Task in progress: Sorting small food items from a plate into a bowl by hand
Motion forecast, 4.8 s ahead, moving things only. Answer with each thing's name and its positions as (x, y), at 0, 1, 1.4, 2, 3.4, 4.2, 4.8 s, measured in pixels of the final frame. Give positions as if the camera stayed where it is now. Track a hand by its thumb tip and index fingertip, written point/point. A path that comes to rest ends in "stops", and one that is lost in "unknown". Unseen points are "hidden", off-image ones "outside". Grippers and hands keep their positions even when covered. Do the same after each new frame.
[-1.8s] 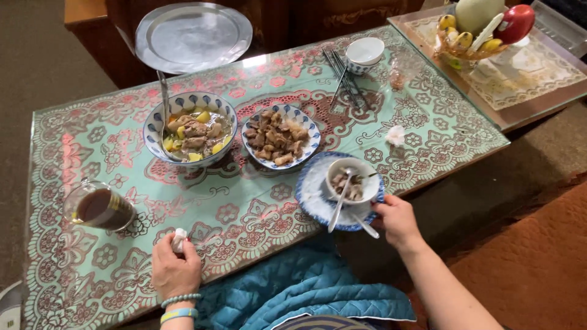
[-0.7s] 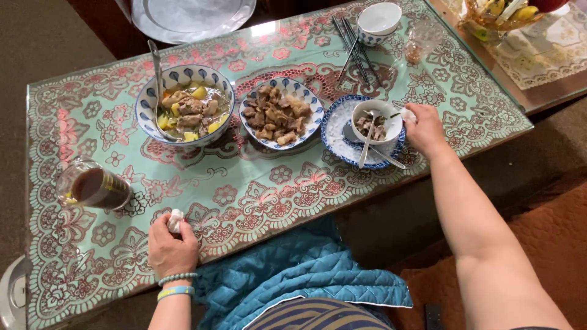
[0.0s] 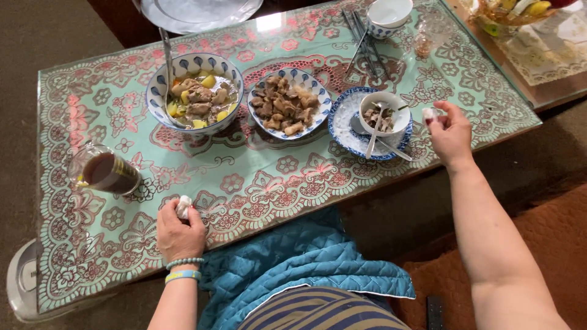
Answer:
stained crumpled tissue: (429, 115) (266, 164) (286, 162) hidden (339, 130) stops
white crumpled tissue: (184, 206) (185, 205) (184, 207) (185, 206) (258, 200) (314, 172) (216, 169)
left hand: (189, 210)/(178, 203) (187, 210)/(176, 203) (187, 212)/(175, 205) (187, 213)/(174, 205) (240, 201)/(244, 200) (184, 214)/(178, 205) (179, 226)/(165, 217)
right hand: (433, 121)/(435, 103) (273, 160)/(271, 155) (293, 160)/(289, 158) (353, 125)/(350, 126) (272, 204)/(265, 200) (321, 176)/(317, 173) (217, 177)/(216, 175)

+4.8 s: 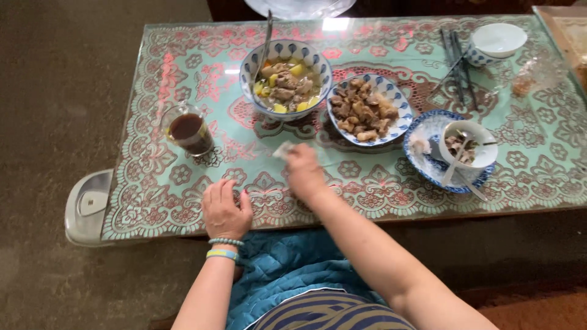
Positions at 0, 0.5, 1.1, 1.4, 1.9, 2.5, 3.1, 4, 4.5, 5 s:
metal spoon: (456, 159) (456, 159) (456, 159) (471, 154) (472, 141) (348, 114) (386, 104) (361, 119) (382, 118) (393, 100)
white crumpled tissue: (285, 150) (356, 178) stops
right hand: (288, 158)/(286, 156) (371, 190)/(367, 177) (451, 190)/(462, 163) (463, 168)/(462, 173) (481, 149)/(473, 143) (363, 125)/(356, 120) (407, 121)/(396, 115) (380, 128)/(372, 127) (412, 124)/(403, 123) (403, 97)/(395, 96)

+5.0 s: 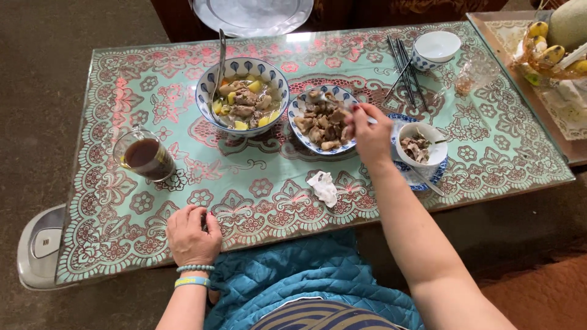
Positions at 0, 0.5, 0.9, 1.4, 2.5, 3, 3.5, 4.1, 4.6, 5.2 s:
metal spoon: (349, 111) (339, 109) (328, 124) (328, 135) (392, 156) (393, 166) stops
piece of cooked meat: hidden hidden hidden hidden hidden hidden (337, 89) hidden hidden outside
right hand: (357, 108)/(350, 107) (353, 107)/(346, 116) (339, 129)/(332, 128) (354, 140)/(347, 137) (390, 177)/(391, 167) (356, 100)/(353, 98) (341, 87)/(339, 87) (475, 167)/(460, 173) unknown

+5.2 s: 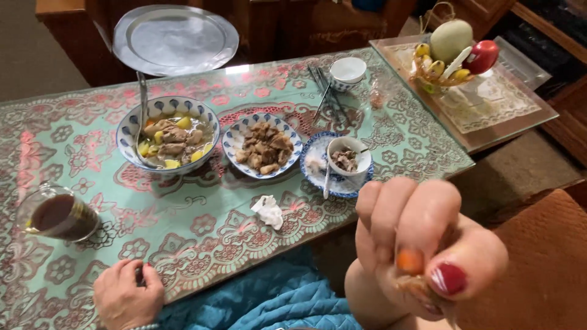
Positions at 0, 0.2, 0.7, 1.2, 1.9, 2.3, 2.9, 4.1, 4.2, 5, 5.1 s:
stained crumpled tissue: (315, 163) (315, 163) (315, 163) (315, 163) (315, 163) (315, 163) (315, 163) hidden hidden (351, 152) (355, 150)
white crumpled tissue: (268, 212) (268, 212) (268, 212) (268, 212) (264, 209) (243, 231) (251, 228) (314, 158) (319, 158) (348, 161) (351, 158)
left hand: (141, 264)/(140, 261) (144, 262)/(142, 258) (146, 260)/(144, 257) (149, 260)/(147, 258) (195, 246)/(194, 235) (241, 230)/(244, 223) (245, 248)/(245, 234) (252, 293)/(248, 281) (248, 295)/(243, 283) (255, 307)/(250, 289) (260, 318)/(257, 298)
right hand: (438, 313)/(441, 291) outside outside outside (271, 216)/(268, 210) (245, 225)/(242, 224) (249, 232)/(253, 226) (315, 158)/(312, 149) (316, 159)/(312, 156) (365, 157)/(353, 154) (366, 149)/(355, 143)

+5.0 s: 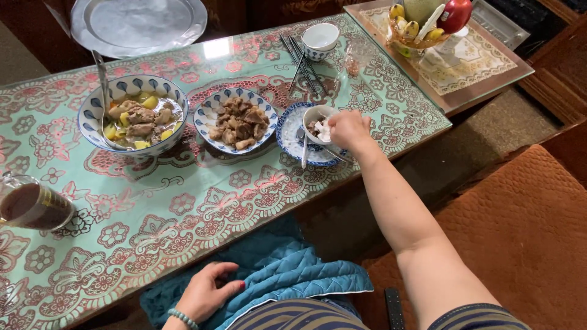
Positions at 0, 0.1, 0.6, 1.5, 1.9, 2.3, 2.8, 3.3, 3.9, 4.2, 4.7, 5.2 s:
left hand: (242, 285)/(237, 269) (247, 294)/(244, 277) (247, 296)/(248, 292) (252, 292)/(248, 280) (143, 242)/(120, 239) (129, 238)/(96, 239) (128, 240)/(98, 241) (126, 241)/(103, 242) (127, 241)/(105, 243) stops
right hand: (339, 128)/(327, 127) (339, 121)/(329, 115) (305, 119)/(299, 115) (243, 197)/(236, 198) (242, 201)/(235, 203) (236, 210)/(229, 209) (235, 216)/(229, 216) (221, 223)/(214, 225) (268, 113)/(269, 112) (264, 123)/(265, 120) (261, 117)/(261, 110) (263, 110)/(262, 107)

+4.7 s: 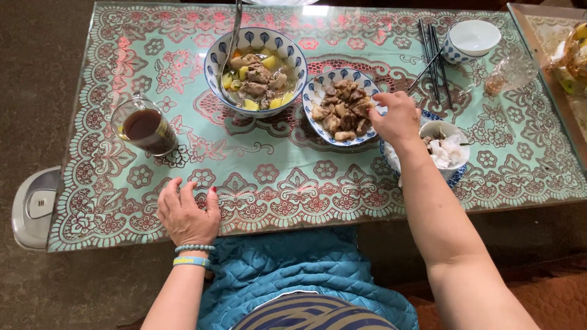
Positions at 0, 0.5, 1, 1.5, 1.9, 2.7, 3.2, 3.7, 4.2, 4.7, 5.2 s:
piece of cooked meat: hidden hidden hidden hidden hidden (365, 112) (338, 173) (336, 188) (359, 179) (380, 184) (381, 197)
left hand: (211, 189)/(195, 186) (211, 191)/(196, 186) (211, 190)/(196, 187) (210, 190)/(196, 188) (210, 189)/(196, 187) (212, 189)/(199, 187) (318, 182)/(316, 178) (333, 192)/(330, 185) (341, 205)/(336, 201) outside (372, 208)/(371, 199)
right hand: (372, 110)/(374, 103) (376, 103)/(377, 99) (354, 118)/(358, 114) (367, 110)/(365, 104) (369, 110)/(369, 106) (371, 115)/(369, 106) (349, 171)/(349, 168) (345, 190)/(345, 189) (369, 179)/(366, 180) (387, 186)/(390, 179) (389, 194)/(390, 189)

